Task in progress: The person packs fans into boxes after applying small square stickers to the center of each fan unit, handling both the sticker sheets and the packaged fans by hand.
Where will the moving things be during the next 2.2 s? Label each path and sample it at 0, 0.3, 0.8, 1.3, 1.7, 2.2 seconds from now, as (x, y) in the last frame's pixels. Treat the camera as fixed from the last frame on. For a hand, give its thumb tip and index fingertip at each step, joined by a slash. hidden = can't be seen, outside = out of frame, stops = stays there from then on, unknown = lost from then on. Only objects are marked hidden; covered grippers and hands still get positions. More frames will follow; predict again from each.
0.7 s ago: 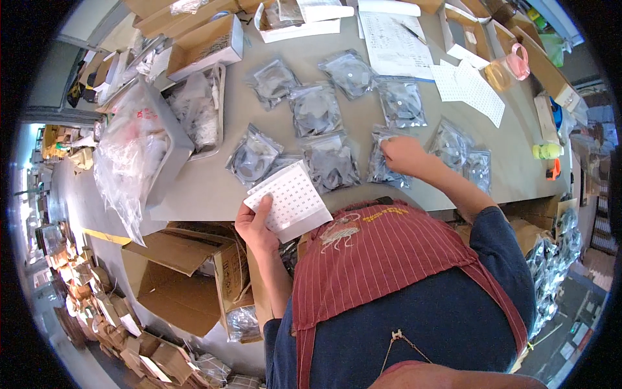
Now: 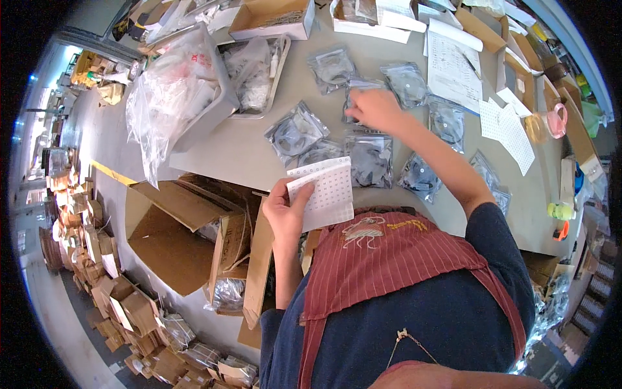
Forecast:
white sticker sheet: (323, 193) (328, 188) (335, 188) (333, 193) (331, 194) (324, 192)
left hand: (309, 185)/(303, 181) (313, 185)/(308, 181) (323, 193)/(316, 189) (321, 195)/(315, 193) (320, 196)/(315, 194) (308, 196)/(302, 192)
right hand: (355, 112)/(358, 104) (351, 160)/(346, 151) (355, 153)/(347, 147) (352, 160)/(352, 154) stops

